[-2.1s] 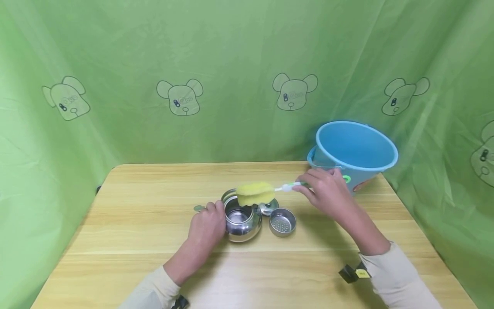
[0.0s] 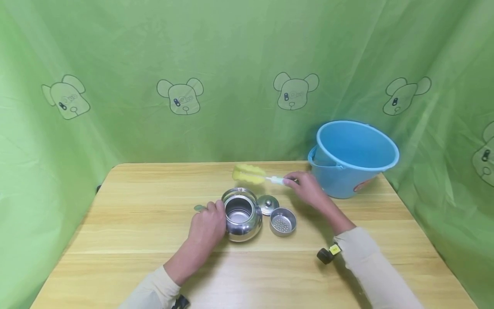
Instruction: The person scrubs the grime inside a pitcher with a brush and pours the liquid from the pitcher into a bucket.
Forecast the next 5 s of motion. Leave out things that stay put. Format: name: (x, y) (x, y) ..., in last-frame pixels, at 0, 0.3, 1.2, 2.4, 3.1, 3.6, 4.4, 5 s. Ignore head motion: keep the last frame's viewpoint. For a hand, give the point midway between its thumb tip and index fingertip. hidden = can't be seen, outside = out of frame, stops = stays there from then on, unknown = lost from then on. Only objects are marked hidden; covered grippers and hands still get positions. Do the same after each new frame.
right hand: (295, 179) (295, 180) (295, 185) (296, 185) (297, 183) (287, 185) (272, 193) (265, 201)

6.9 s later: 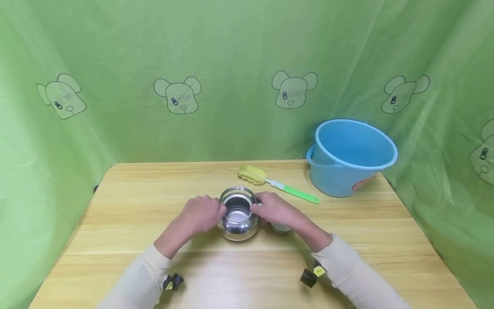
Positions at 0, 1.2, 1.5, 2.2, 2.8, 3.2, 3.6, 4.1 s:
round stainless steel pitcher: (239, 215) (246, 200) (251, 193) (272, 175) (294, 156) (312, 145) (328, 136) (340, 128)
left hand: (233, 211) (242, 192) (246, 181) (269, 167) (290, 150) (307, 139) (322, 131) (332, 123)
right hand: (262, 205) (273, 187) (279, 181) (300, 165) (323, 148) (339, 135) (357, 126) (369, 129)

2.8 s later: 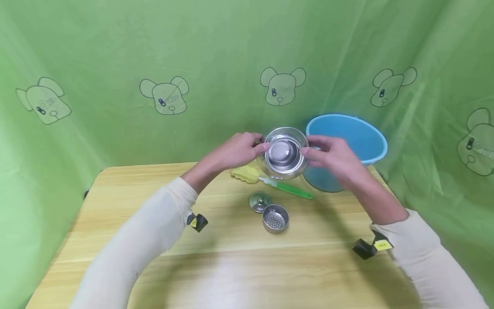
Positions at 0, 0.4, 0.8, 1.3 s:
round stainless steel pitcher: (284, 154) (301, 141) (317, 132) (329, 123)
left hand: (280, 147) (296, 135) (311, 127) (321, 119)
right hand: (313, 144) (328, 130) (346, 120) (358, 123)

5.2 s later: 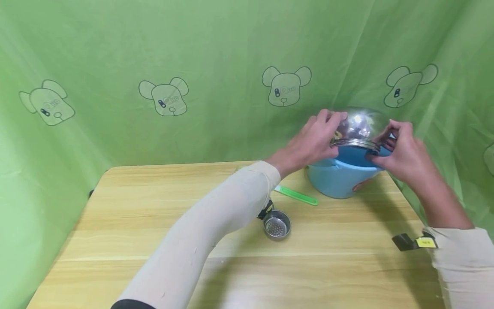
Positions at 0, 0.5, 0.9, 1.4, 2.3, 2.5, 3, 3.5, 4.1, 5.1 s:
round stainless steel pitcher: (360, 130) (363, 129) (364, 129) (367, 129) (369, 127) (371, 125) (372, 123) (372, 123) (364, 127) (353, 125)
left hand: (353, 133) (355, 132) (355, 132) (355, 130) (357, 127) (359, 126) (363, 125) (362, 125) (353, 126) (342, 124)
right hand: (391, 140) (392, 139) (392, 139) (395, 137) (396, 135) (397, 134) (398, 131) (398, 131) (390, 137) (379, 138)

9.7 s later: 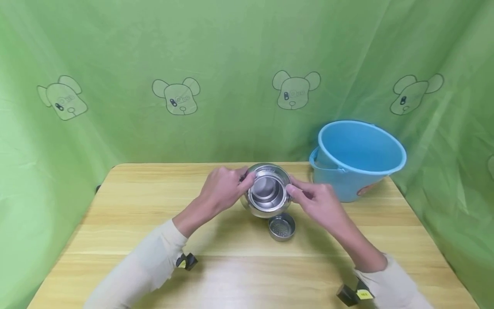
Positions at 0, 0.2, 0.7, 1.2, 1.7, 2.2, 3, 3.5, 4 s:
round stainless steel pitcher: (267, 191) (264, 194) (256, 203) (249, 209) (244, 213) (239, 218) (235, 222) stops
left hand: (260, 180) (257, 182) (254, 185) (247, 192) (243, 193) (239, 197) (235, 202) (232, 202) (229, 207)
right hand: (299, 183) (295, 186) (287, 194) (279, 200) (272, 206) (268, 211) (263, 215) (263, 215) (261, 207)

